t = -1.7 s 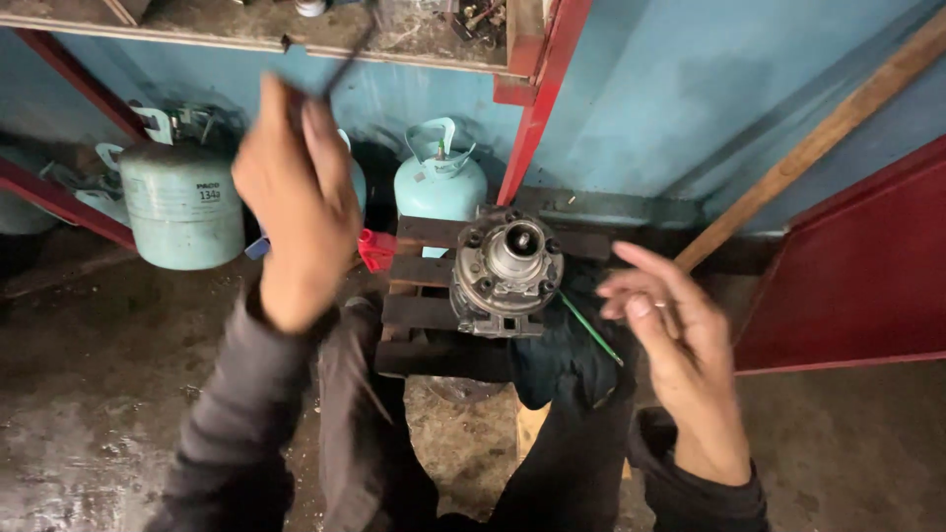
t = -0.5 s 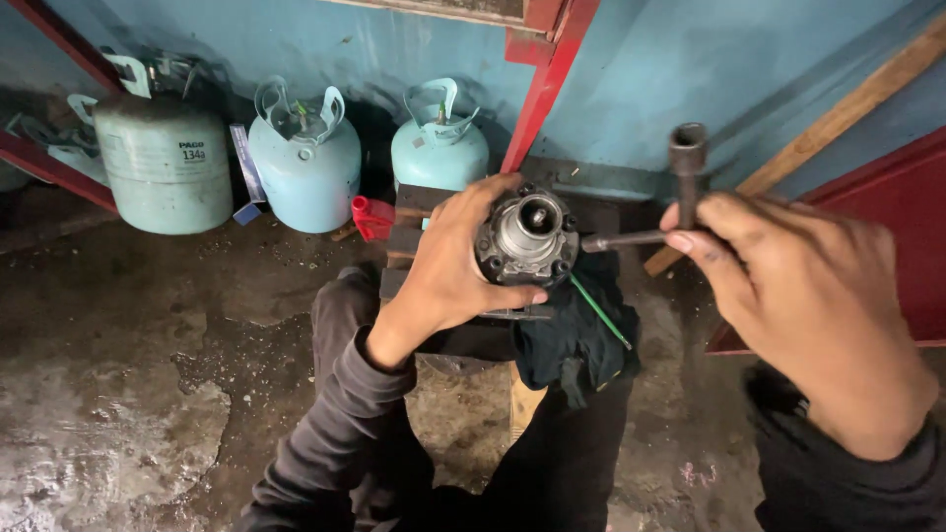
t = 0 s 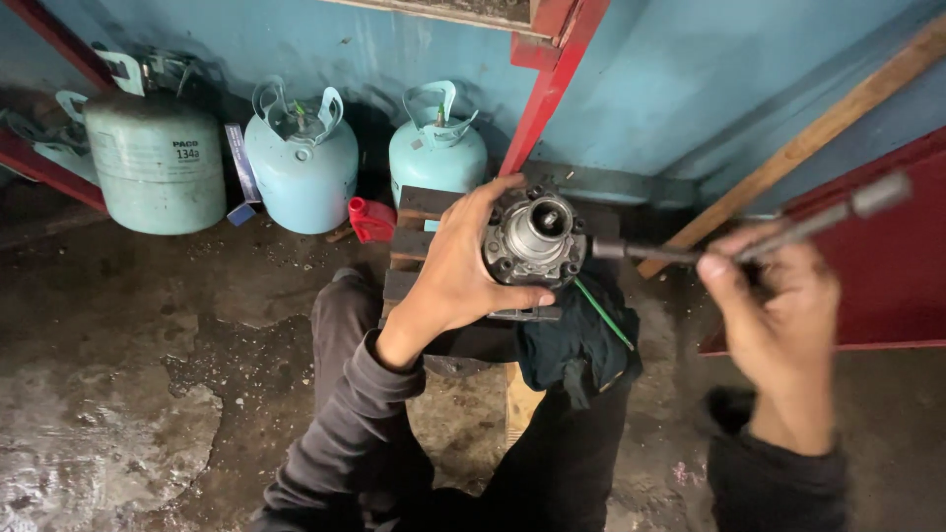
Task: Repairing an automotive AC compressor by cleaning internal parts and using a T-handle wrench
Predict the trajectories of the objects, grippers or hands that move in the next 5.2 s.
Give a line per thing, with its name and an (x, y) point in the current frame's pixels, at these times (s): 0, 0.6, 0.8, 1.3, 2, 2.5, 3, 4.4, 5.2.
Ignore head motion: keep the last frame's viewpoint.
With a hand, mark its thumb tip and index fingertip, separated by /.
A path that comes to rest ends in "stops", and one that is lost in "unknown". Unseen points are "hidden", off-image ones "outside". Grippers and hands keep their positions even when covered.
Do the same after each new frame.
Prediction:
Y-shaped socket wrench: (742, 254) (663, 325) (681, 324) (698, 309) (656, 277) (679, 319) (669, 351) (647, 293) (667, 130)
left hand: (544, 302)/(521, 181) (550, 306)/(522, 182) (551, 304)/(522, 181) (516, 258)/(508, 186) (512, 264)/(507, 195) (497, 286)/(472, 227) (525, 314)/(514, 178) (525, 305)/(511, 180) (511, 258)/(511, 183)
right hand: (708, 261)/(720, 249) (631, 305)/(624, 287) (649, 301)/(645, 280) (667, 287)/(660, 263) (631, 258)/(625, 230) (626, 291)/(633, 271) (635, 316)/(624, 309) (578, 278)/(591, 274) (618, 146)/(646, 57)

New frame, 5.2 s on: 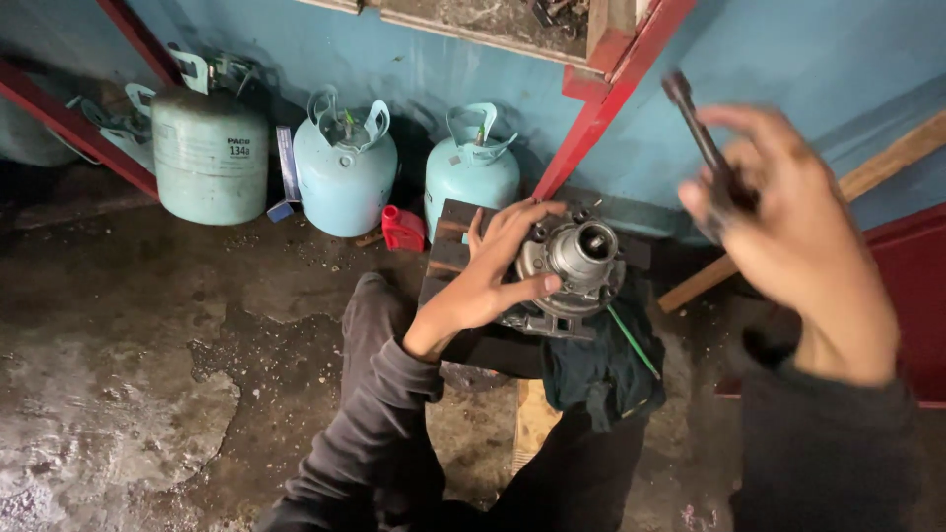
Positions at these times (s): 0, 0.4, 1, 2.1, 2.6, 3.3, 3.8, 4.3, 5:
Y-shaped socket wrench: (721, 177) (582, 25) outside (518, 31) stops
metal AC compressor: (571, 269) (574, 276) (564, 274) (578, 269) (583, 267) (578, 266) (605, 269) stops
small dark bolt: hidden hidden hidden (660, 200) (627, 247) hidden hidden hidden hidden
left hand: (555, 286)/(561, 213) (561, 298)/(561, 219) (556, 303)/(561, 216) (556, 295)/(558, 214) (589, 319)/(578, 188) (587, 313)/(573, 203) (617, 321)/(602, 210) (614, 314)/(588, 204) (616, 319)/(589, 216)
right hand: (673, 189)/(706, 108) (565, 47)/(569, 17) (472, 16)/outside (641, 212)/(628, 189) (642, 254)/(628, 248) (660, 297)/(645, 266) (642, 311)/(645, 286) (648, 298)/(628, 292) (624, 305)/(629, 284)

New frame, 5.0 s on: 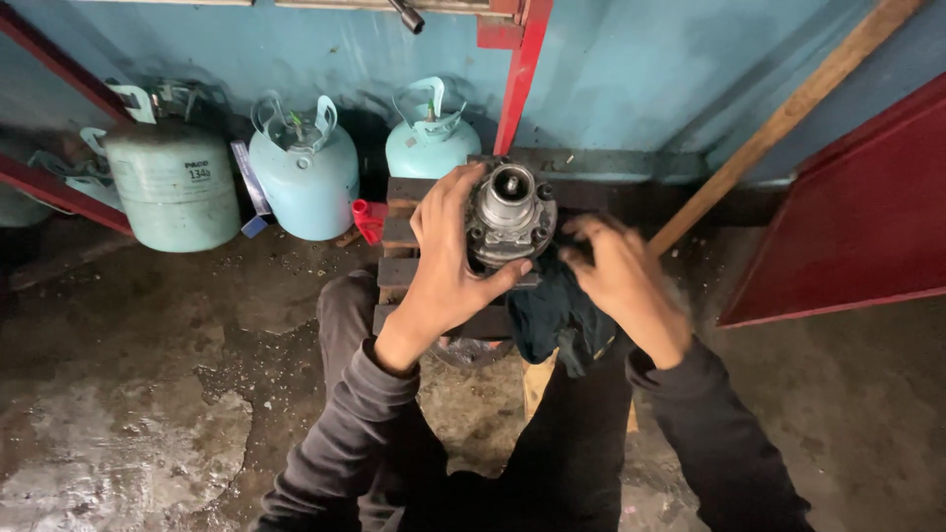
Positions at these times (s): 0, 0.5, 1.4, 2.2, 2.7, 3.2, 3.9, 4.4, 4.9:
green hex key: (584, 284) (584, 284) (584, 284) (584, 251) (584, 233) (607, 210) (573, 218) (557, 213) (553, 211)
left hand: (535, 265)/(486, 168) (531, 265)/(484, 169) (526, 266)/(475, 167) (529, 263)/(475, 170) (532, 262)/(479, 166) (530, 257)/(477, 166) (541, 245)/(531, 209) (543, 244)/(529, 228) (543, 243)/(534, 228)
right hand: (563, 255)/(566, 233) (549, 244)/(537, 236) (555, 240)/(555, 225) (557, 271)/(570, 254) (581, 244)/(581, 231) (614, 224)/(593, 218) (589, 220)/(575, 212) (574, 207)/(559, 209) (574, 205)/(559, 209)

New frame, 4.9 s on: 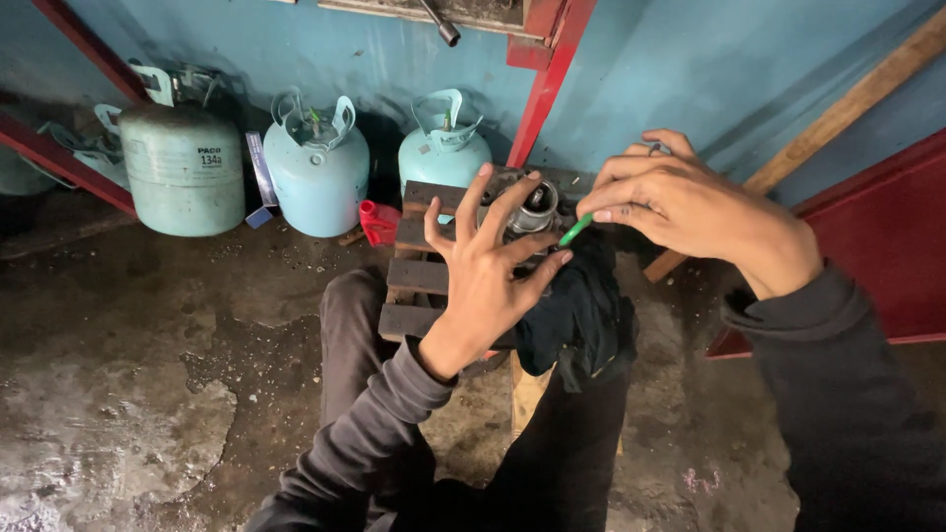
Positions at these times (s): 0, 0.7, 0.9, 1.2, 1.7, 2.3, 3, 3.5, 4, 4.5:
green hex key: (581, 225) (573, 313) (605, 304) (599, 229) (582, 228) (582, 313) (599, 230) (588, 228) (589, 235) (534, 299)
left hand: (570, 255)/(563, 240) (563, 253)/(560, 237) (564, 253)/(562, 238) (567, 254)/(561, 242) (567, 251)/(561, 240) (563, 256)/(558, 241) (569, 251)/(562, 240) (567, 251)/(560, 240) (565, 252)/(561, 238) (545, 262)/(561, 231)
right hand: (604, 221)/(587, 223) (565, 280)/(577, 278) (596, 264)/(599, 276) (627, 234)/(615, 219) (600, 230)/(586, 220) (566, 276)/(563, 292) (622, 240)/(618, 233) (603, 227)/(596, 224) (607, 246)/(600, 250) (556, 252)/(543, 273)

